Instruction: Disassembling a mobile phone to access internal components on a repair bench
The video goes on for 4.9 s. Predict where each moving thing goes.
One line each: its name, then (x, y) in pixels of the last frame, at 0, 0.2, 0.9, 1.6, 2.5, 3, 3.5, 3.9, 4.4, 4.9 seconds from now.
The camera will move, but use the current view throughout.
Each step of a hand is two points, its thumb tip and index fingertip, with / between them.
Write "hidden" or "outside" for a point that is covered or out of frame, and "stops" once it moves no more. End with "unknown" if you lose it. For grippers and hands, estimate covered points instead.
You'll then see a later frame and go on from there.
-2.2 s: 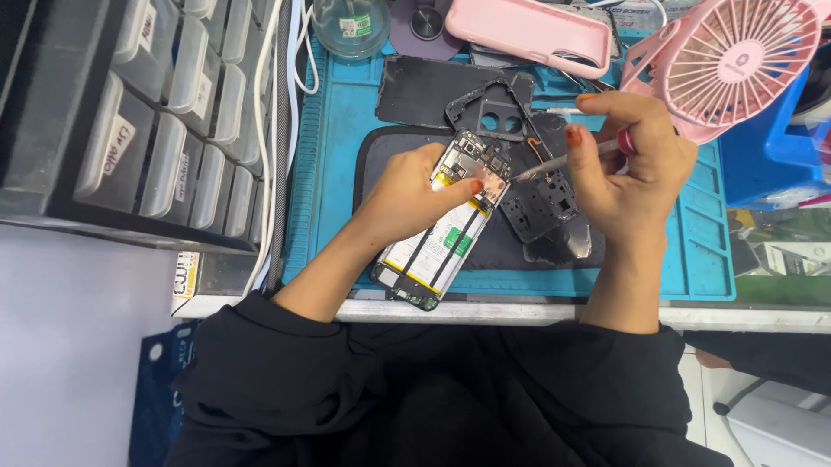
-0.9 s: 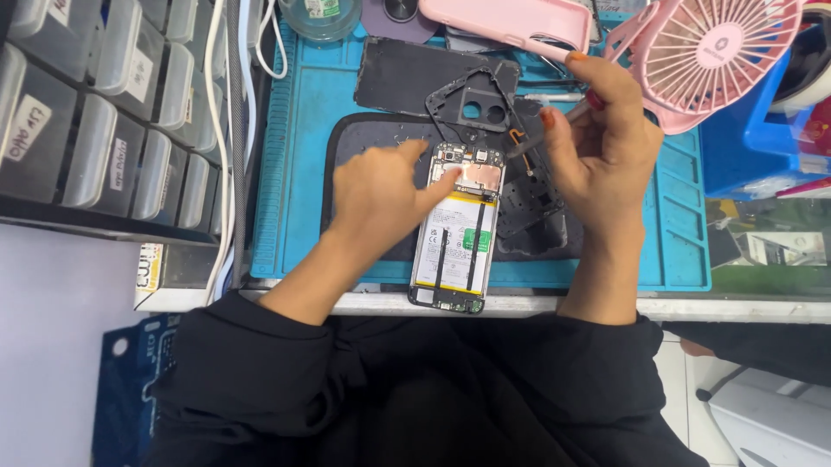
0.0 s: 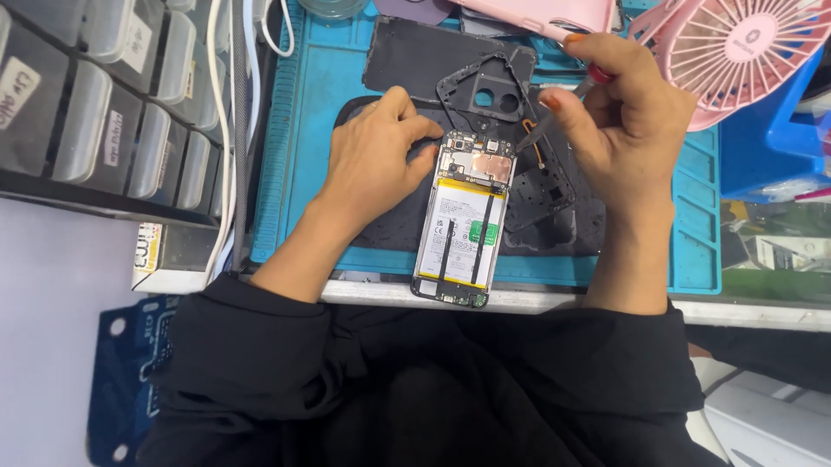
silver screwdriver with red cap: (556, 114) (561, 115) (566, 119) (586, 112) (588, 175) (584, 184) stops
left hand: (431, 146)/(432, 141) (412, 137)/(410, 138) (433, 123)/(436, 129) (481, 163)/(482, 136) (384, 139)/(393, 127) (461, 175)/(433, 130) (482, 220)/(444, 130) (477, 205)/(443, 112) (476, 208)/(452, 109) (475, 212)/(450, 114)
right hand: (551, 89)/(578, 54) (572, 82)/(582, 49) (578, 85)/(589, 48) (621, 71)/(629, 40) (588, 129)/(589, 122) (572, 138)/(582, 123) (578, 111)/(579, 98) (575, 79)/(573, 67) unknown

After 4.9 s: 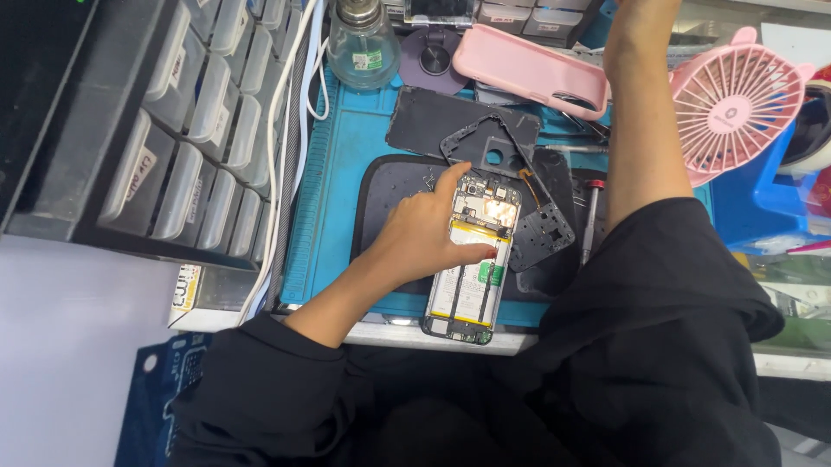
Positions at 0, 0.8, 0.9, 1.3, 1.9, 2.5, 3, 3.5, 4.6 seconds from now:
opened smartphone with exposed battery: (473, 257) (470, 257) (468, 257) (470, 257) (474, 257) (489, 229) stops
silver craft knife: hidden hidden hidden hidden (780, 36) (713, 169) (664, 172) (673, 219) (666, 219)
phone motherboard with copper shield: (487, 202) (484, 201) (483, 200) (484, 201) (484, 202) (497, 180) stops
left hand: (491, 258)/(467, 170) (489, 254)/(463, 166) (488, 254)/(462, 165) (490, 254)/(461, 166) (492, 244)/(474, 201) (504, 225)/(502, 154) (500, 215)/(491, 148) (498, 221)/(485, 158) (502, 221)/(490, 154)
right hand: outside outside outside outside (807, 37)/(806, 17) (712, 129)/(684, 173) (599, 152)/(607, 140) (574, 173)/(588, 175) (560, 165)/(572, 169)

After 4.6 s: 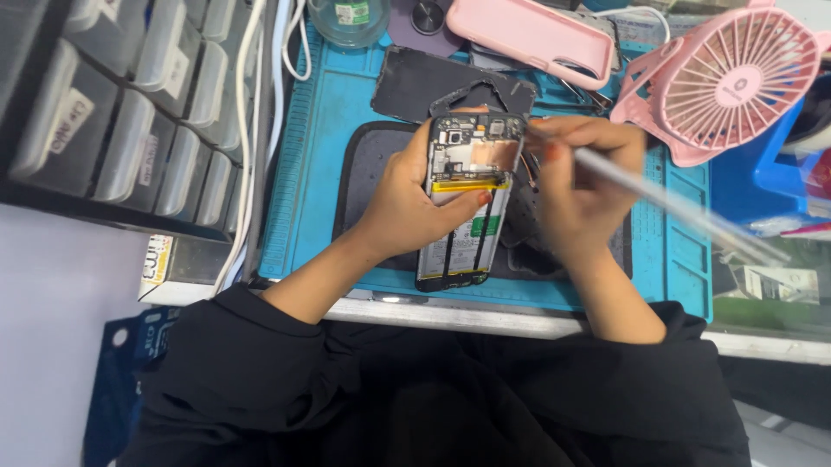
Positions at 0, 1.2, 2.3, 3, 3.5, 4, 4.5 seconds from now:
silver craft knife: (660, 196) (606, 119) (599, 170) (575, 180) (560, 180) (560, 182) (568, 179)
phone motherboard with copper shield: (476, 148) (480, 142) (500, 126) (481, 135) (477, 134) (473, 143) (473, 145)
left hand: (486, 195)/(476, 121) (488, 192)/(462, 115) (487, 175)/(466, 100) (456, 146)/(449, 129) (453, 148)/(447, 132) (463, 152)/(447, 142) (474, 154)/(461, 139)
right hand: (550, 135)/(563, 140) (568, 120)/(573, 112) (536, 147)/(548, 106) (510, 161)/(527, 118) (498, 157)/(524, 121) (504, 152)/(527, 123) (506, 153)/(536, 117)

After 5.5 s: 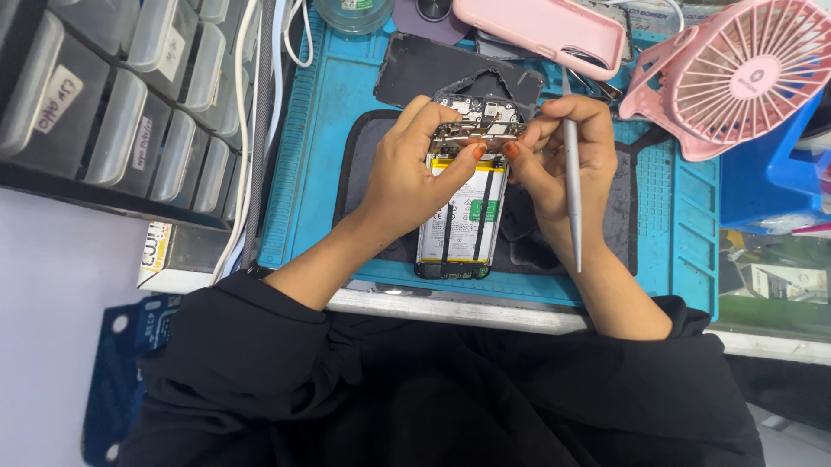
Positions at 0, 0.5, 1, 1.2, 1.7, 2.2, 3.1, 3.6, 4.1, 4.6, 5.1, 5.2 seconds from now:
right hand: (509, 142)/(548, 109) (510, 143)/(543, 108) (513, 148)/(536, 108) (511, 148)/(539, 107) (508, 139)/(549, 106) (514, 133)/(561, 117) (518, 124)/(571, 114) (524, 124)/(570, 119) (522, 122)/(568, 122) (524, 129)/(542, 139) (524, 130)/(533, 133) (520, 131)/(542, 131)

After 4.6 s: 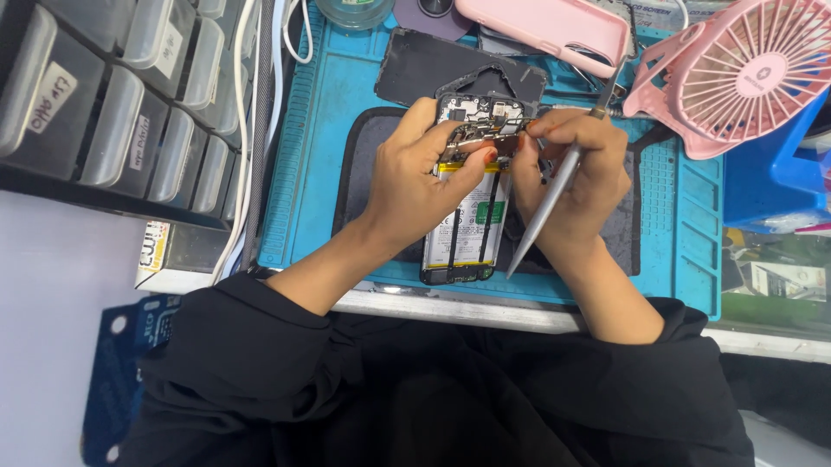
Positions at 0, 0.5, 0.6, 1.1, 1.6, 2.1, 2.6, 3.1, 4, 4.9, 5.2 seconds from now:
silver craft knife: (566, 170) (564, 161) (574, 157) (577, 164) (588, 166) (600, 163) (603, 163) (592, 172) (565, 158) (594, 165) (582, 162)
left hand: (483, 148)/(475, 142) (481, 147)/(476, 138) (483, 146)/(476, 131) (483, 142)/(472, 114) (484, 146)/(479, 130) (491, 150)/(481, 128) (495, 152)/(481, 126) (490, 148)/(479, 134) (495, 151)/(483, 129) (492, 146)/(479, 144) (492, 147)/(482, 138)
right hand: (529, 127)/(549, 137) (529, 128)/(539, 131) (525, 129)/(548, 129) (528, 130)/(563, 135) (529, 127)/(578, 137) (528, 133)/(602, 125) (539, 128)/(608, 119) (537, 137)/(587, 144) (555, 149)/(547, 146) (542, 135)/(589, 134) (547, 134)/(572, 146)

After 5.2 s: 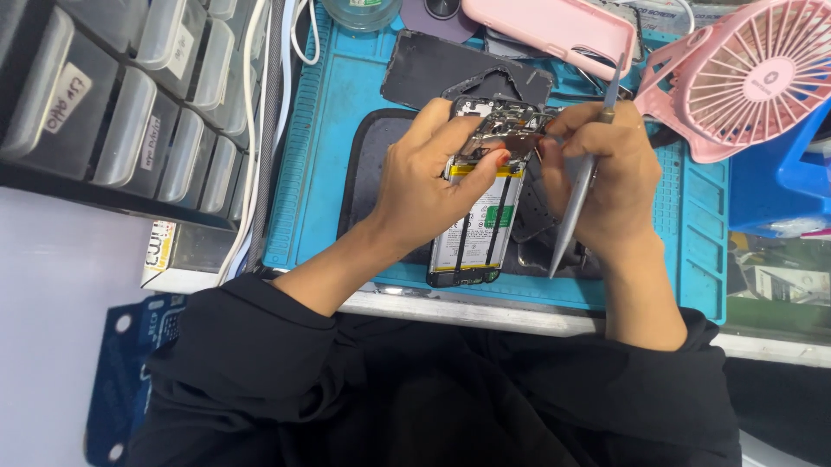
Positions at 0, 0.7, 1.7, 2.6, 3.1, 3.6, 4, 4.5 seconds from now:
silver craft knife: (588, 165) (566, 180) (582, 182) (561, 170) (570, 167) (570, 167) (572, 179) (616, 167)
phone motherboard with copper shield: (505, 136) (506, 133) (507, 136) (511, 136) (516, 129) stops
right hand: (553, 137)/(578, 149) (578, 139)/(557, 167) (567, 140)/(567, 185) (569, 131)/(553, 148) (580, 139)/(558, 147) (574, 142)/(558, 153) (564, 173)/(558, 178) (562, 134)/(617, 139)

